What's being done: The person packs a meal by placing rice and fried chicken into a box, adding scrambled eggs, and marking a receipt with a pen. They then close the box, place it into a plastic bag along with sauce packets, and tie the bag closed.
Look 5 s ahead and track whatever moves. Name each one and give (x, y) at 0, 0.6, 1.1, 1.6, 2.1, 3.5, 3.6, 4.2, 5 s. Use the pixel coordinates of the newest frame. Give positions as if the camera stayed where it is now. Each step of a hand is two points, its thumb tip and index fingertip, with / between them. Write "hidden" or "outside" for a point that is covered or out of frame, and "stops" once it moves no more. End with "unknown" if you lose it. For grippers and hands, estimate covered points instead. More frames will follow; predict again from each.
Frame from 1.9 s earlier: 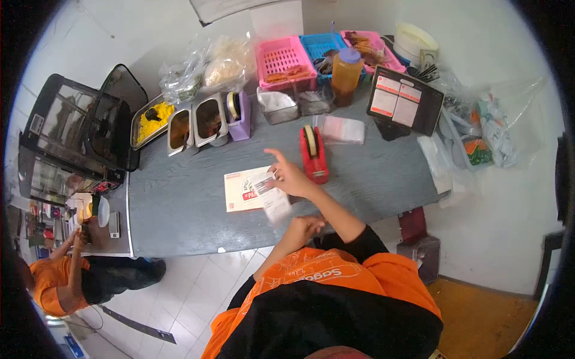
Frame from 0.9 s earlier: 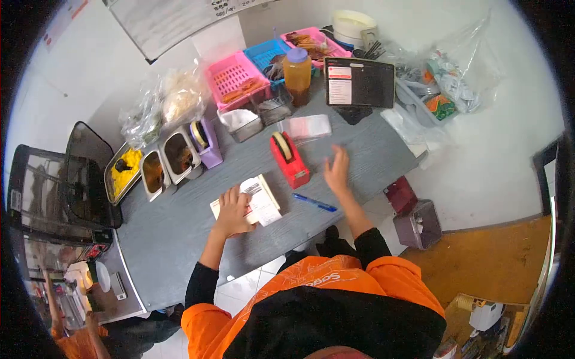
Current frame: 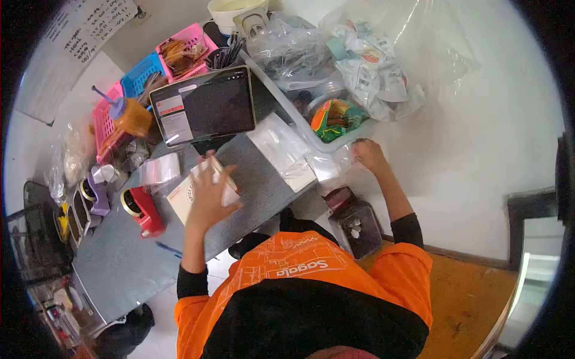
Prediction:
clear plastic carry bag: (331, 162) (332, 159) (345, 161) (347, 157) (370, 151) (244, 253) (229, 272) (248, 250) (235, 242)
left hand: (241, 205)/(236, 171) (356, 165)/(354, 146) (353, 166)/(353, 151) (355, 168)/(356, 148) (352, 161)/(355, 147) (240, 286)/(232, 290) (204, 282)/(198, 286) (208, 284)/(190, 276) (174, 267)/(168, 248)
right hand: (359, 155)/(358, 151) (360, 152)/(362, 146) (351, 160)/(355, 153) (357, 160)/(357, 158) (425, 174)/(427, 167) (253, 290)/(250, 284) (263, 283)/(254, 284) (291, 222)/(312, 226) (263, 218)/(255, 212)

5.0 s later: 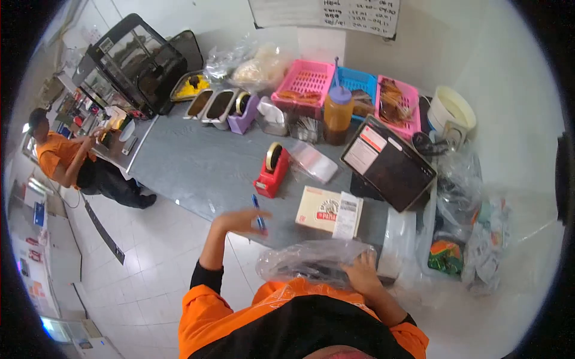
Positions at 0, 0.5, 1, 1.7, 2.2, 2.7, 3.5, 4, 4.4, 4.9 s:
cream and red printed food box: (329, 211) (329, 211) (329, 211) (329, 208) (341, 224) (319, 222) (322, 228) (324, 226) (321, 217) (328, 205)
clear plastic carry bag: (313, 262) (312, 248) (324, 254) (334, 263) (330, 269) (316, 219) (326, 222) (343, 207) (329, 201) (305, 212)
white paper napkin: (270, 110) (277, 116) (325, 168) (347, 222) (351, 244) (343, 233) hidden hidden hidden hidden
left hand: (265, 233)/(273, 216) (280, 108)/(279, 111) (320, 209)/(325, 204) (338, 229)/(363, 206) (342, 259)/(373, 221) (331, 244)/(354, 221) (280, 256)/(276, 241) (329, 214)/(340, 205) (348, 176)/(334, 174) (336, 214)/(335, 198)
right hand: (350, 269)/(348, 260) (346, 265)/(349, 256) (365, 261)/(372, 256) (375, 275)/(384, 269) (369, 247)/(375, 240) (362, 236)/(371, 224) (379, 183)/(379, 164) (374, 143)/(373, 125) (336, 207)/(362, 181) (306, 210)/(309, 192)

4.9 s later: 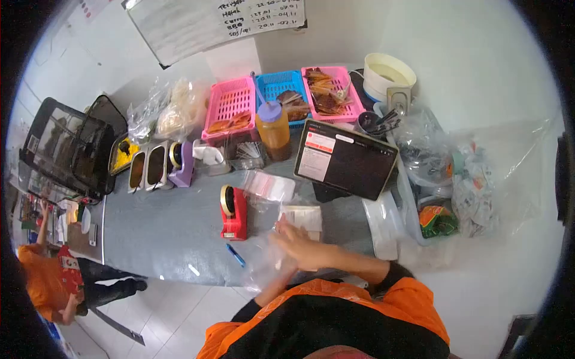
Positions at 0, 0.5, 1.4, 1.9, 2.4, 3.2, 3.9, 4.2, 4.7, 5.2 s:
cream and red printed food box: (302, 226) (302, 232) (297, 231) (299, 220) (298, 243) (338, 262) (288, 239) (288, 239) (290, 238) (286, 241)
clear plastic carry bag: (283, 247) (294, 238) (288, 239) (272, 253) (280, 248) (312, 254) (297, 242) (294, 245) (300, 249) (296, 237)
clear packet of brown sauce: hidden (340, 99) (224, 195) (188, 208) (204, 211) (207, 206) stops
thin white twist tie: hidden hidden hidden hidden hidden hidden hidden hidden (229, 148) (253, 192)
left hand: (314, 235)/(306, 220) (309, 234)/(310, 226) (309, 234)/(309, 217) (306, 226)/(310, 214) (311, 229)/(307, 217) (298, 249)/(297, 235) (305, 250)/(299, 234) (299, 252)/(293, 238) (302, 256)/(299, 244) (294, 248)/(289, 238)
right hand: (283, 244)/(278, 226) (341, 101)/(340, 99) (213, 169)/(215, 163) (177, 205)/(179, 202) (203, 229)/(199, 211) (344, 259)/(326, 262) (304, 213)/(303, 216) (243, 148)/(242, 148) (238, 148)/(237, 147) (300, 245)/(301, 238)

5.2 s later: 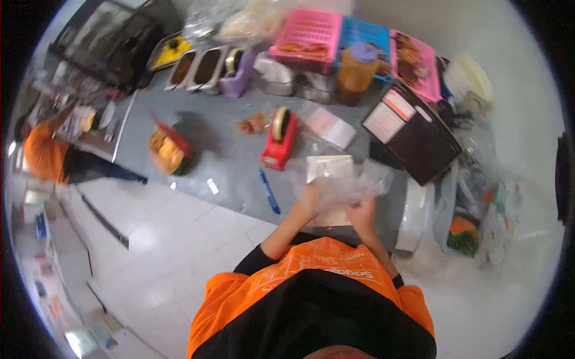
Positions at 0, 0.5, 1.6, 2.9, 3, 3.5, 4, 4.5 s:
clear plastic carry bag: (341, 188) (332, 182) (340, 178) (336, 182) (335, 182) (337, 178) (343, 178) (339, 175)
thin white twist tie: (316, 125) (326, 186) (318, 180) (318, 180) (317, 180) (326, 193) hidden hidden
orange sauce packets: (301, 49) (301, 49) (301, 49) (301, 49) (301, 49) (301, 49) (309, 51) (238, 48)
left hand: (333, 199)/(333, 186) (325, 185)/(315, 168) (318, 187)/(311, 174) (320, 185)/(317, 170) (321, 186)/(318, 171) (311, 194)/(316, 185) (297, 55)/(304, 48) (235, 53)/(235, 41)
right hand: (343, 198)/(347, 191) (331, 194)/(329, 189) (334, 196)/(331, 188) (332, 194)/(332, 188) (332, 194)/(332, 189) (333, 197)/(336, 196) stops

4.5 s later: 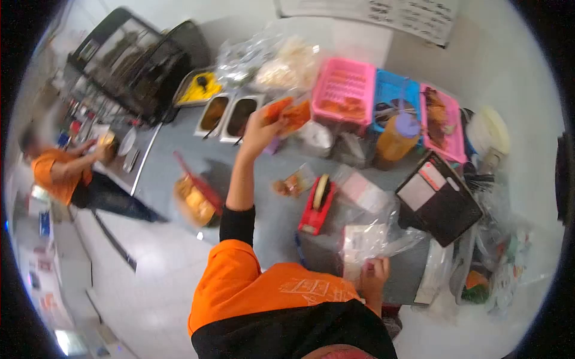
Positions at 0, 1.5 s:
left hand: (285, 120)/(284, 104) (309, 227)/(312, 228)

